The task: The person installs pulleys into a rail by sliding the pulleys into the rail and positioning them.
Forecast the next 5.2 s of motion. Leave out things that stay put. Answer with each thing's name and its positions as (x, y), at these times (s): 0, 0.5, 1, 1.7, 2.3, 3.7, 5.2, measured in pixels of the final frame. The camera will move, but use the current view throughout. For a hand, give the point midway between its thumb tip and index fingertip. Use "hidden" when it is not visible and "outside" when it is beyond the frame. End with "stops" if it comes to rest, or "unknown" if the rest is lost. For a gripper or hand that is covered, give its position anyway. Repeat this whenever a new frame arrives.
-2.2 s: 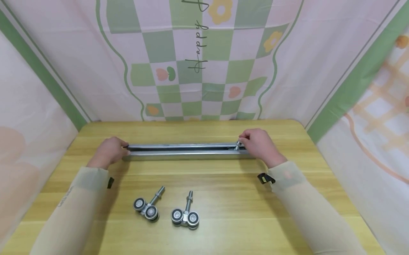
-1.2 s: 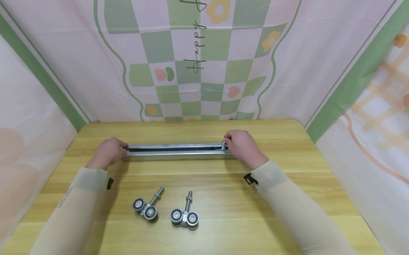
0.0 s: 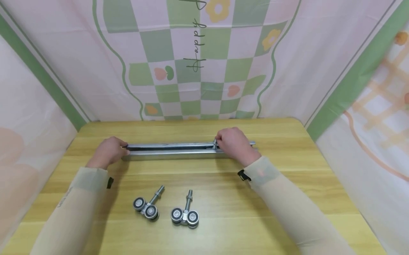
four-wheel metal pulley with bolt: (215, 146) (209, 146) (205, 146) (197, 146) (190, 147) (172, 147) (152, 147)
right hand: (225, 140) (219, 140) (215, 141) (208, 143) (200, 143) (183, 145) (161, 145)

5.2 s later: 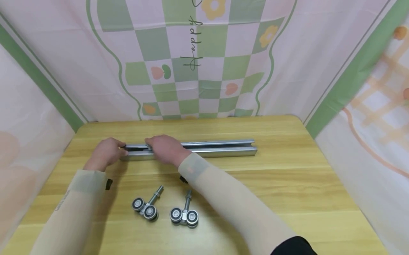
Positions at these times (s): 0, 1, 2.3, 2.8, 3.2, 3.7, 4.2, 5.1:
four-wheel metal pulley with bolt: (150, 147) (138, 147) (128, 149) stops
right hand: (159, 145) (147, 145) (139, 148) (137, 147) (138, 147) (157, 144) (179, 159) (193, 189)

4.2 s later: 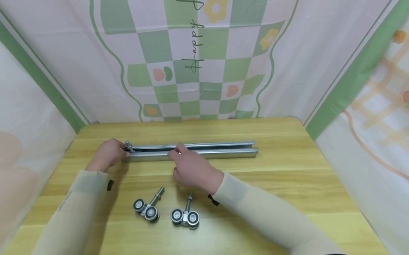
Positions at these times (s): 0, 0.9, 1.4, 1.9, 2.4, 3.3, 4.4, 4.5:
four-wheel metal pulley with bolt: (186, 214) (186, 214) (186, 215) (186, 215) (189, 216) (215, 208) (227, 207) (227, 207)
right hand: (180, 160) (194, 190) (194, 194) (196, 198) (197, 200) (217, 190) (228, 192) (229, 191)

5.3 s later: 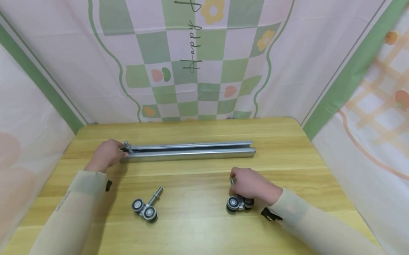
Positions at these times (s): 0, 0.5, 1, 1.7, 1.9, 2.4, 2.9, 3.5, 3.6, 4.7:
four-wheel metal pulley with bolt: (239, 200) (239, 199) (240, 200) (240, 196) (240, 194) (237, 184) (237, 181) (238, 182) stops
right hand: (240, 185) (239, 186) (240, 187) (242, 179) (242, 175) (244, 167) (247, 168) (250, 172) (250, 174) (251, 177)

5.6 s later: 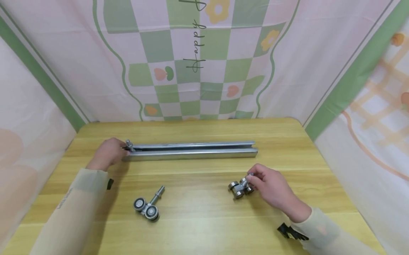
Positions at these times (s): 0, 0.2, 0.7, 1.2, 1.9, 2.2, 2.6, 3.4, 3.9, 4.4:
four-wheel metal pulley with bolt: (242, 186) (244, 184) (254, 178) (268, 168) (283, 159) (288, 155) (294, 151) (285, 150) (279, 149) (279, 149)
right hand: (256, 178) (258, 177) (267, 170) (281, 159) (296, 149) (301, 146) (308, 142) (298, 141) (293, 140) (291, 139)

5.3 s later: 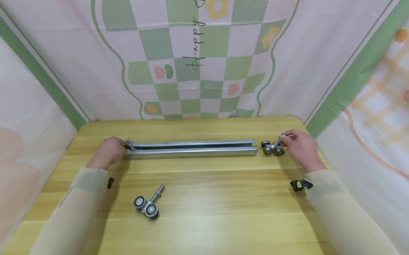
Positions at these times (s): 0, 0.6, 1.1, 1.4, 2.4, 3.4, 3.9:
four-wheel metal pulley with bolt: (273, 147) (267, 146) (264, 147) (264, 147) (264, 147) (257, 146) (254, 146)
right hand: (288, 136) (281, 137) (277, 137) (276, 136) (277, 135) (270, 135) (266, 135)

